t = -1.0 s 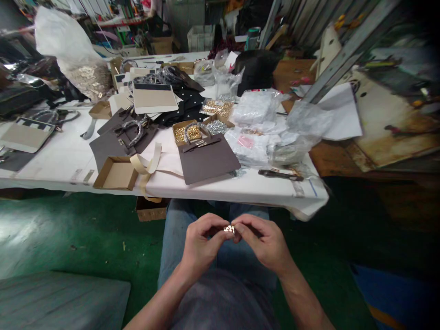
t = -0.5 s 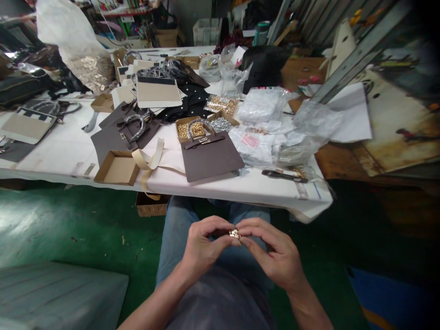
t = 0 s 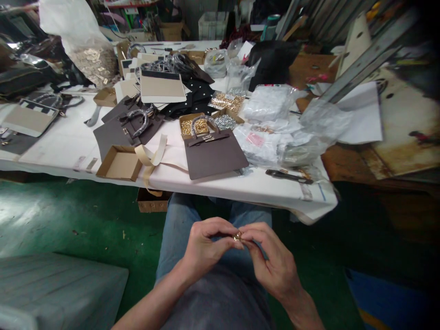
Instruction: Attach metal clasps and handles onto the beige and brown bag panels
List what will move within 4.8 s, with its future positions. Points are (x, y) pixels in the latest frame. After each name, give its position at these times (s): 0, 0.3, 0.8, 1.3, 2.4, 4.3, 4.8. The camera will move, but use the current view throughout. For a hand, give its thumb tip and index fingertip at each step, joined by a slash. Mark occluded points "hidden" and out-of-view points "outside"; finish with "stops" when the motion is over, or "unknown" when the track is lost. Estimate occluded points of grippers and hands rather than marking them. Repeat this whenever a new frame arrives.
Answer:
left hand: (246, 245)/(242, 237) (244, 245)/(238, 235) (242, 246)/(235, 235) (234, 234)/(232, 224) (234, 241)/(237, 238) (191, 155)/(189, 159) (196, 139)/(188, 150)

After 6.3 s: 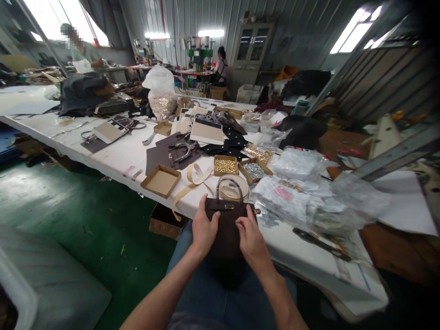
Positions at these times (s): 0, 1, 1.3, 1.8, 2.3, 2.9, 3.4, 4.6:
small gold metal clasp: hidden (245, 208) (241, 215) (241, 216) (239, 216) (238, 218) (237, 218) (244, 216)
brown bag panel with handle and beige backing: (228, 228) (234, 236) (237, 239) stops
left hand: (217, 213)/(208, 196) (218, 211)/(212, 202) (221, 210)/(222, 211) (220, 210)/(223, 208) (222, 210)/(225, 208) (224, 210)/(225, 209) (224, 211)/(225, 211) (220, 212)/(219, 213)
right hand: (240, 225)/(236, 224) (246, 212)/(245, 206) (243, 220)/(242, 214) (245, 218)/(242, 214) (245, 220)/(240, 220) (244, 223)/(238, 219) (241, 224)/(235, 223) (244, 220)/(243, 213)

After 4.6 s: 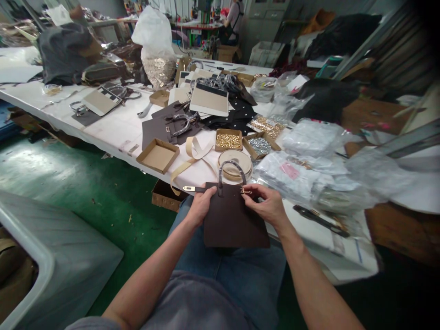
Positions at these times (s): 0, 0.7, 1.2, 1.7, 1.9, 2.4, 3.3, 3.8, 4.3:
small gold metal clasp: (243, 192) (240, 193) (236, 193) (236, 196) (235, 197) stops
left hand: (218, 187)/(218, 189) (216, 189)/(216, 191) (217, 189)/(216, 191) (216, 190)/(216, 192) (216, 190)/(216, 191) (216, 190)/(217, 192) (218, 192)/(218, 195) (219, 193)/(221, 195) (221, 194)/(224, 195)
right hand: (243, 195)/(243, 189) (241, 197)/(239, 191) (240, 198)/(238, 193) (240, 198)/(237, 195) (239, 199)/(236, 196) (240, 197)/(235, 196) (236, 200)/(232, 201) (236, 201)/(231, 201) (237, 202)/(234, 205)

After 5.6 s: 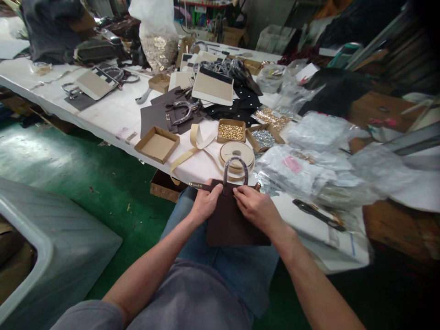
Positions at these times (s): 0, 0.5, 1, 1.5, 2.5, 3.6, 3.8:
small gold metal clasp: hidden hidden (237, 193) (241, 196) (238, 215) hidden hidden
brown bag panel with handle and beige backing: (235, 216) (236, 217) (237, 216) (237, 217) (242, 210) (240, 218) (240, 222)
left hand: (222, 185)/(223, 188) (223, 185)/(225, 189) (221, 185)/(224, 186) (228, 190)/(227, 188) (232, 207)/(218, 200) (222, 212)/(226, 215) (221, 212)/(226, 213)
right hand: (238, 197)/(231, 192) (236, 196)/(232, 197) (239, 192)/(236, 182) (243, 196)/(252, 181) (247, 211)/(245, 210) (246, 215)/(242, 216) (248, 219)/(239, 216)

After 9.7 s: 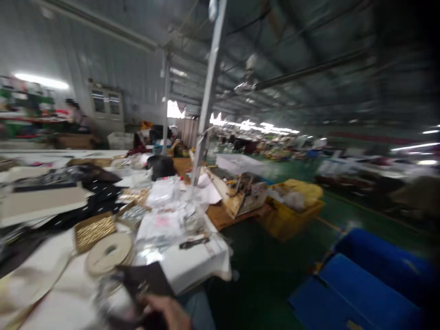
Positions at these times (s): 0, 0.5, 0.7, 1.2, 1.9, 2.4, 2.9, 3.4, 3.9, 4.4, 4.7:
brown bag panel with handle and beige backing: hidden (176, 274) (163, 301) (151, 301) (133, 285) (117, 309) (90, 294) (102, 306) (80, 284) outside (107, 270)

